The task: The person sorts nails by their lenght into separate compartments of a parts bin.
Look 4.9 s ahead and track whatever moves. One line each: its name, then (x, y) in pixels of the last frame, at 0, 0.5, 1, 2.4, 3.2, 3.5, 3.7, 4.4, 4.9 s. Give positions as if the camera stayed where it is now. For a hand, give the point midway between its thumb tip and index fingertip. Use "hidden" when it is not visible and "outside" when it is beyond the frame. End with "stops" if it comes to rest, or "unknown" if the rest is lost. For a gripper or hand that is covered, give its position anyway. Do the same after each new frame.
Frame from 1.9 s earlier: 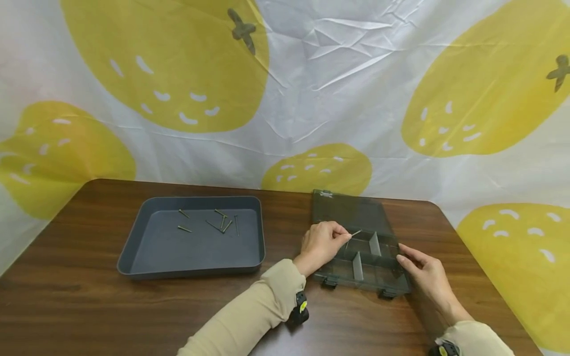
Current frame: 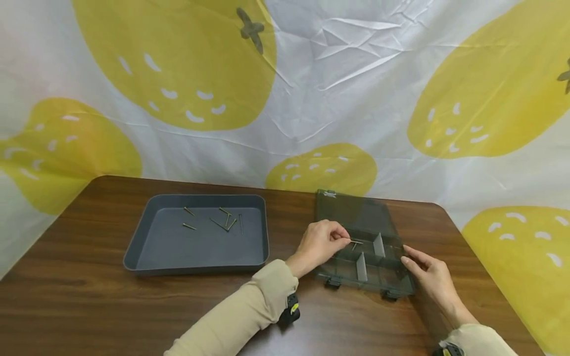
left hand: (348, 237) (330, 233) (297, 225) (225, 218) (226, 219) (226, 221) (226, 222) (225, 226) (225, 228)

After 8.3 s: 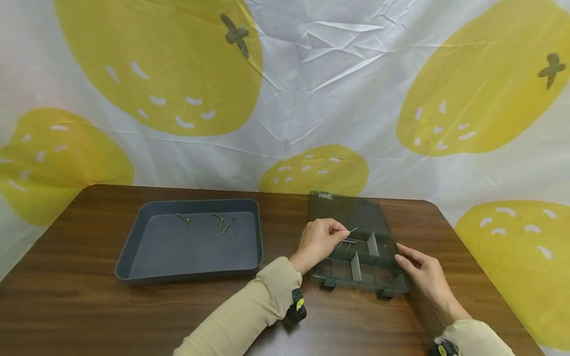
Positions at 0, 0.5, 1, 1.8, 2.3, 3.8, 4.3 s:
thin silver nail: (353, 230) (356, 235) (356, 239) (356, 243) (350, 241) hidden hidden
left hand: (347, 230) (351, 233) (351, 237) (351, 240) (341, 235) (242, 226) (242, 229)

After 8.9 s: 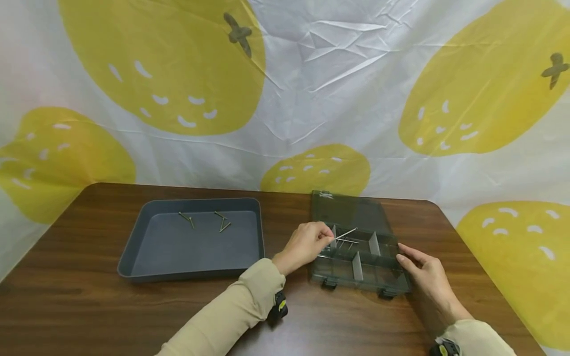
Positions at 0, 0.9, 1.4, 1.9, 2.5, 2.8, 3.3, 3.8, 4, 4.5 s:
long silver nail: (346, 233) (357, 236) (357, 238) (353, 241) (351, 241) hidden hidden hidden hidden hidden
left hand: (334, 235) (345, 238) (345, 238) (344, 239) (339, 240) (320, 236) (273, 226) (237, 224) (231, 225) (229, 226)

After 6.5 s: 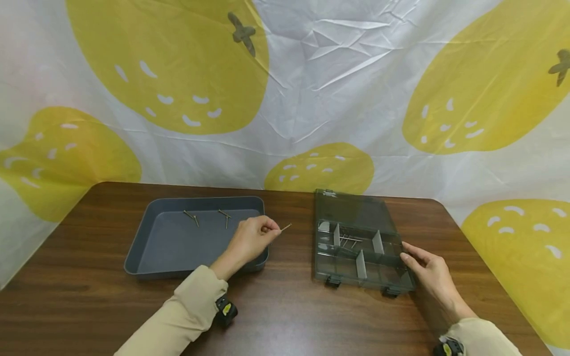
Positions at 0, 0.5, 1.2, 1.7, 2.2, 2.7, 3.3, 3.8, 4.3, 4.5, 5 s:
brass-colored nail: (286, 227) (332, 249) (351, 262) (351, 270) hidden hidden hidden hidden hidden hidden hidden
left hand: (283, 229) (325, 246) (344, 258) (344, 262) (341, 258) (290, 230) (242, 216) (234, 220) (234, 221) stops

